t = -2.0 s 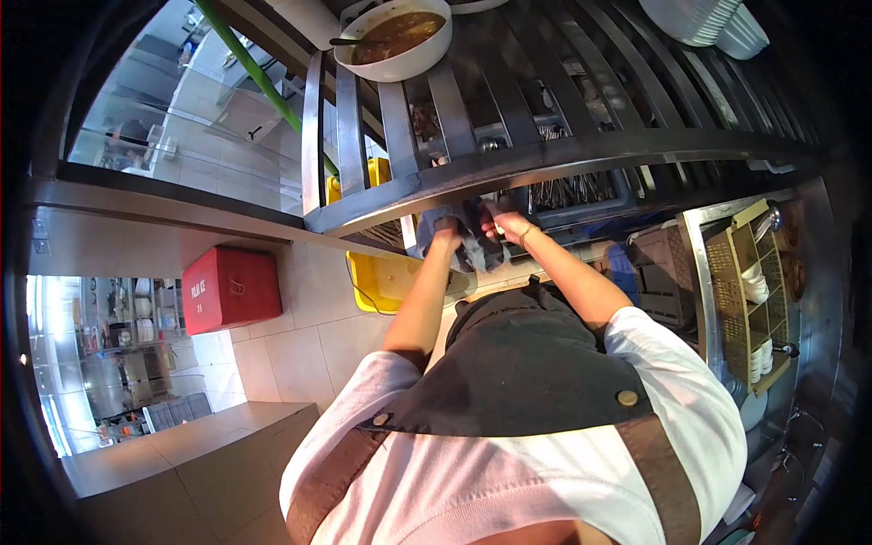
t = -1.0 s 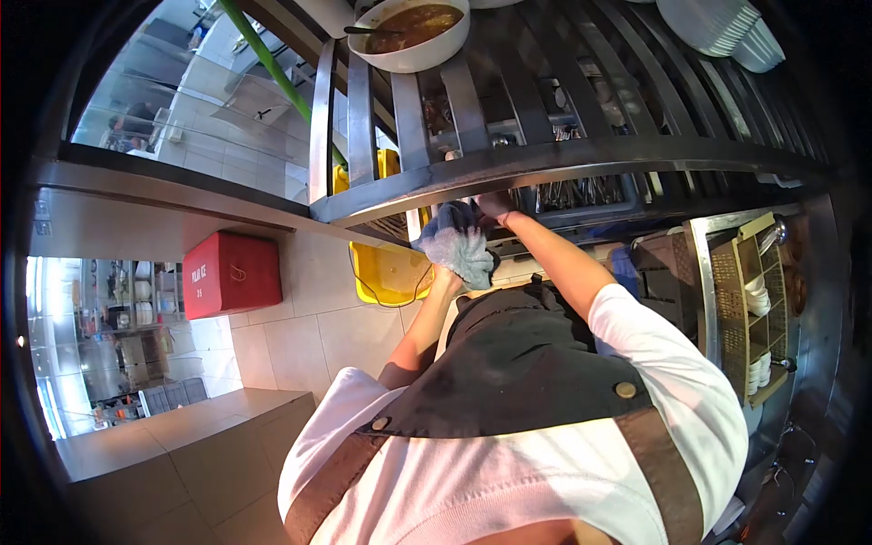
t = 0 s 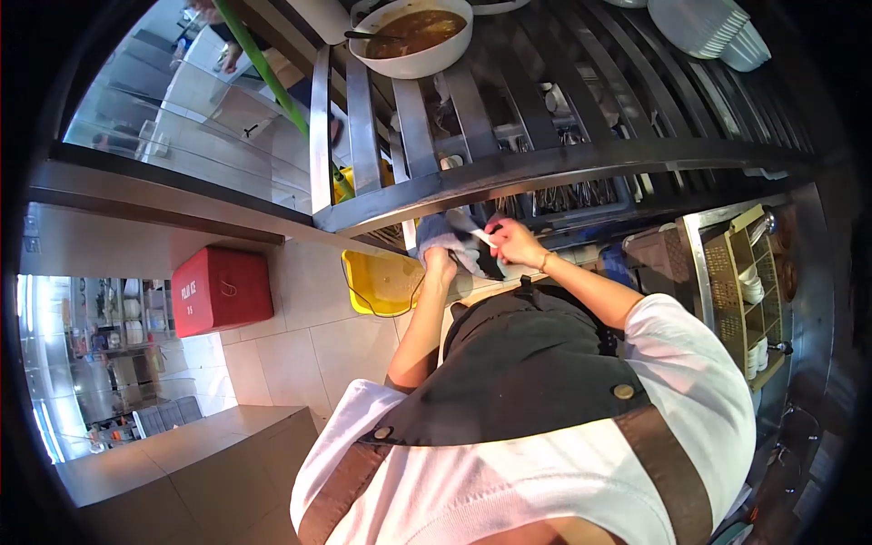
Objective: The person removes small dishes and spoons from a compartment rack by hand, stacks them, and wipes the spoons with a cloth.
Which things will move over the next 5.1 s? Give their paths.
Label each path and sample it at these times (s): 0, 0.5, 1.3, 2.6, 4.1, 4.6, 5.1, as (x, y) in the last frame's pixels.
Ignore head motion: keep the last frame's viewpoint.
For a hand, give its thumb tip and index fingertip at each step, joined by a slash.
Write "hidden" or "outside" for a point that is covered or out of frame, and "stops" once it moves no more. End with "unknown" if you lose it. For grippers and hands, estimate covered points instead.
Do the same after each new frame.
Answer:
grey-blue cloth: (450, 238) (478, 322) (679, 376) (674, 405) (681, 411) (694, 423) (709, 433)
left hand: (439, 228)/(443, 219) (460, 296)/(480, 309) (680, 351)/(688, 359) (676, 382)/(687, 388) (690, 387)/(702, 395) (703, 392)/(716, 400) (715, 413)/(729, 423)
right hand: (491, 236)/(488, 231) (515, 233)/(519, 217) (759, 285)/(769, 295) (752, 279)/(760, 278) (750, 267)/(747, 276) (755, 269)/(746, 278) (747, 274)/(742, 282)

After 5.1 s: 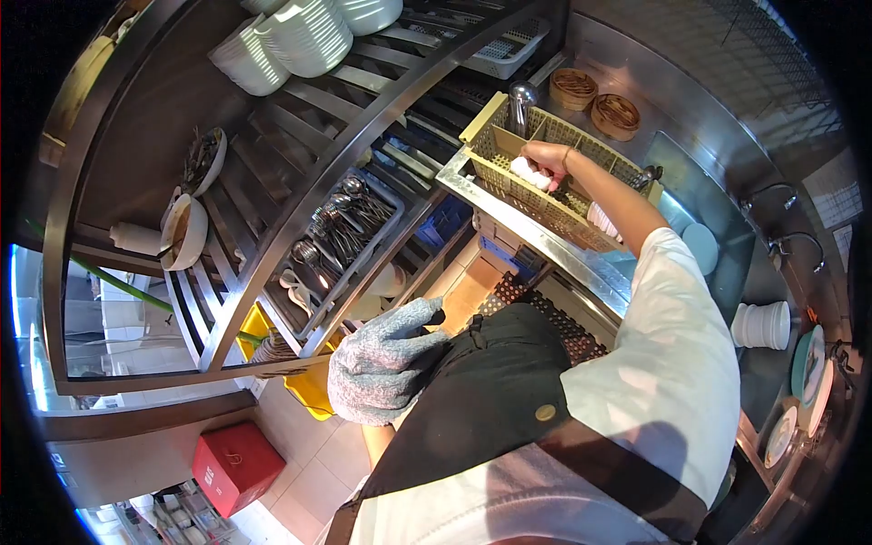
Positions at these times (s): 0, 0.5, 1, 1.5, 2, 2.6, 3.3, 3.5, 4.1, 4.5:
grey-blue cloth: (381, 364) (375, 367) (345, 371) (368, 264) (405, 273) (401, 365) (308, 378) (288, 366) (308, 328) (305, 329)
small stack of white soup spoons: (530, 172) (532, 173) (541, 171) (565, 151) (456, 250) (375, 307) (269, 338) (277, 332) hidden hidden
left hand: (401, 338)/(407, 339) (378, 349)/(383, 348) (353, 365)/(360, 357) (361, 266)/(353, 257) (442, 259)/(444, 244) (407, 356)/(402, 340) (313, 364)/(310, 354) (295, 351)/(287, 341) (310, 313)/(312, 318) (299, 308)/(299, 310)
right hand: (523, 160)/(524, 171) (514, 171)/(518, 174) (524, 176)/(526, 182) (567, 148)/(542, 143) (482, 240)/(434, 266) (370, 325)/(355, 332) (265, 332)/(263, 331) (274, 328)/(273, 328) (279, 297)/(283, 289) (293, 299)/(295, 294)

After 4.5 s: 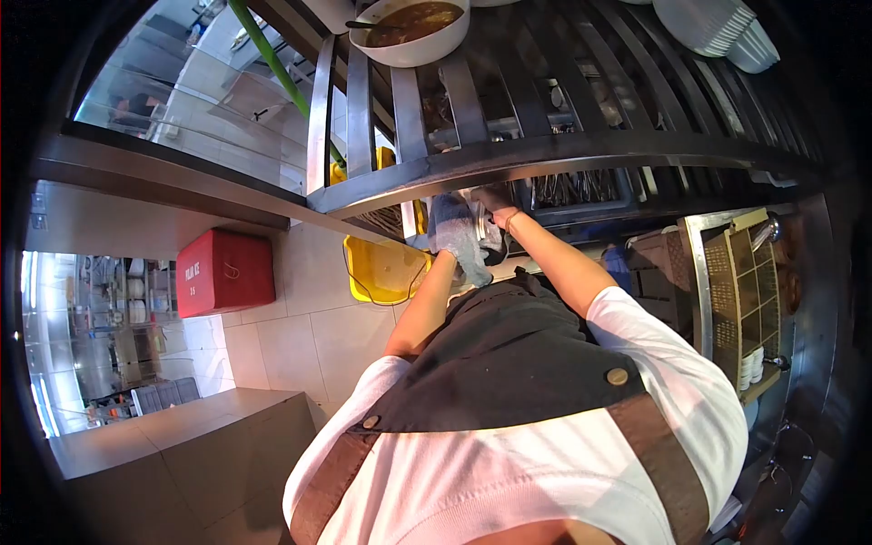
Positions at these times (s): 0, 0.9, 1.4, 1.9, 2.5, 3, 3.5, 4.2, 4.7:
small stack of white soup spoons: hidden (504, 211) (483, 224) (483, 240) (478, 228) (480, 239) (483, 226) (480, 241) (483, 232)
left hand: (469, 207)/(463, 206) (475, 215)/(469, 218) (479, 199)/(477, 188) (467, 186)/(468, 181) (474, 198)/(468, 184) (464, 185)/(461, 176) (462, 199)/(460, 188) (462, 186)/(469, 182) (456, 193)/(464, 185)
right hand: (471, 194)/(474, 189) (504, 186)/(507, 184) (471, 197)/(473, 185) (468, 222)/(468, 214) (471, 202)/(469, 194) (465, 220)/(463, 215) (482, 203)/(479, 199) (463, 223)/(464, 219) (473, 206)/(470, 205)

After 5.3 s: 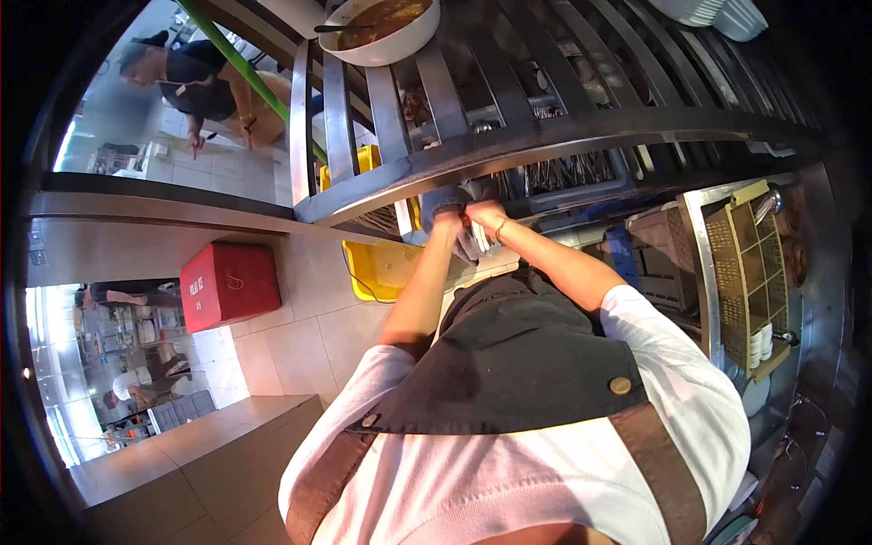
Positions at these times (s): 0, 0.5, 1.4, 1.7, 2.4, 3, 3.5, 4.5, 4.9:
small stack of white soup spoons: (480, 232) (485, 224) (481, 235) (487, 233) (479, 222) (475, 242) (480, 231) (469, 207) (487, 222)
left hand: (453, 179)/(462, 179) (465, 185)/(471, 184) (431, 180)/(443, 171) (450, 195)/(456, 195) (445, 192)/(449, 180) (430, 181)/(441, 171) (455, 189)/(461, 194) (426, 180)/(436, 168) (461, 189)/(464, 188)
right hand: (468, 210)/(467, 208) (466, 198)/(460, 197) (454, 213)/(456, 221) (465, 215)/(463, 212) (462, 189)/(464, 180) (451, 223)/(454, 204) (465, 206)/(466, 191) (461, 215)/(462, 212) (474, 205)/(470, 188)

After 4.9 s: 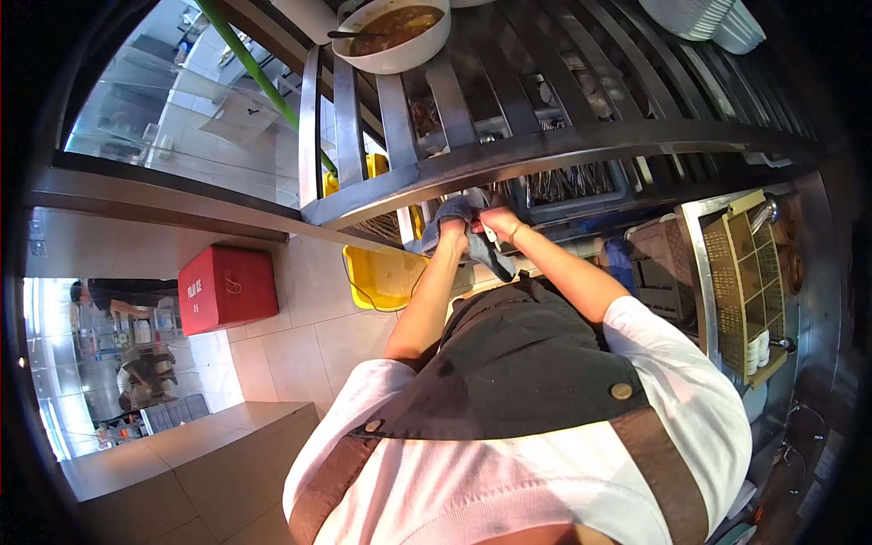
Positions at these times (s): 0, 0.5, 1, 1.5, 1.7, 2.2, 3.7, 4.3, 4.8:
grey-blue cloth: (454, 219) (441, 224) (456, 227) (447, 225) (452, 220) (460, 279) (650, 141) (662, 139) (662, 139)
small stack of white soup spoons: (489, 232) (467, 218) (494, 222) (465, 217) hidden hidden hidden hidden hidden
left hand: (465, 198)/(468, 197) (430, 191)/(449, 186) (447, 191)/(460, 188) (437, 191)/(445, 180) (463, 215)/(470, 211) (449, 267)/(460, 263) (689, 1)/outside (770, 370)/(779, 355) (763, 378)/(773, 365)
right hand: (477, 215)/(474, 198) (459, 220)/(468, 192) (481, 206)/(478, 211) (460, 222)/(463, 235) (468, 222)/(472, 193) (473, 204)/(475, 199) (660, 368)/(662, 342) (728, 401)/(732, 390) (765, 400)/(777, 393)

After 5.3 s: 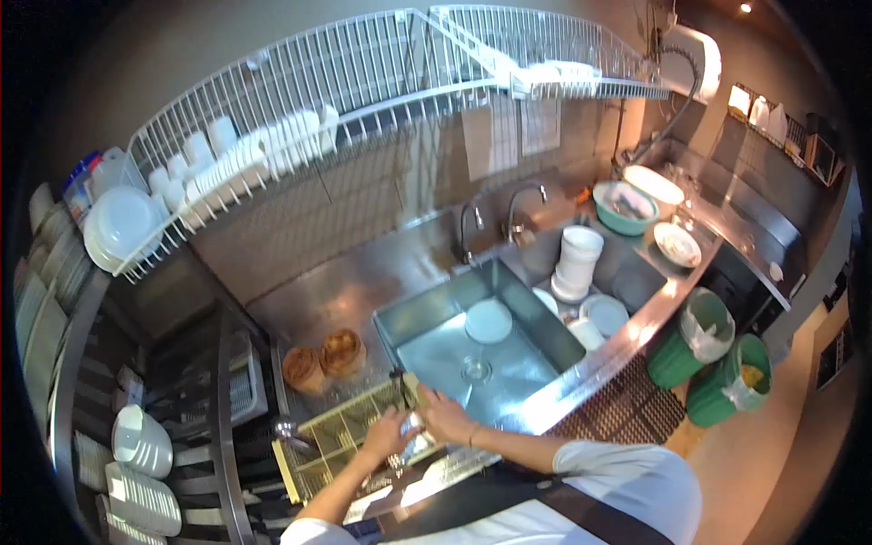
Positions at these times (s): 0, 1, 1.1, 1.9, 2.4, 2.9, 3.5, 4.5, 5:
large stack of white soup spoons: (411, 424) (407, 421) (402, 422) (386, 424) (386, 420) (379, 409) (388, 394) (431, 355) (437, 373)
left hand: (419, 431)/(409, 411) (410, 430)/(396, 419) (405, 432)/(392, 423) (395, 427)/(379, 419) (402, 418)/(378, 414) (387, 404)/(374, 398) (397, 369)/(385, 365) (440, 454)/(424, 435) (440, 447)/(429, 428)
right hand: (429, 422)/(424, 409) (417, 425)/(412, 408) (410, 426)/(404, 407) (399, 427)/(381, 411) (400, 421)/(382, 407) (392, 420)/(375, 403) (378, 406)/(372, 395) (420, 363)/(412, 353) (425, 382)/(420, 375)

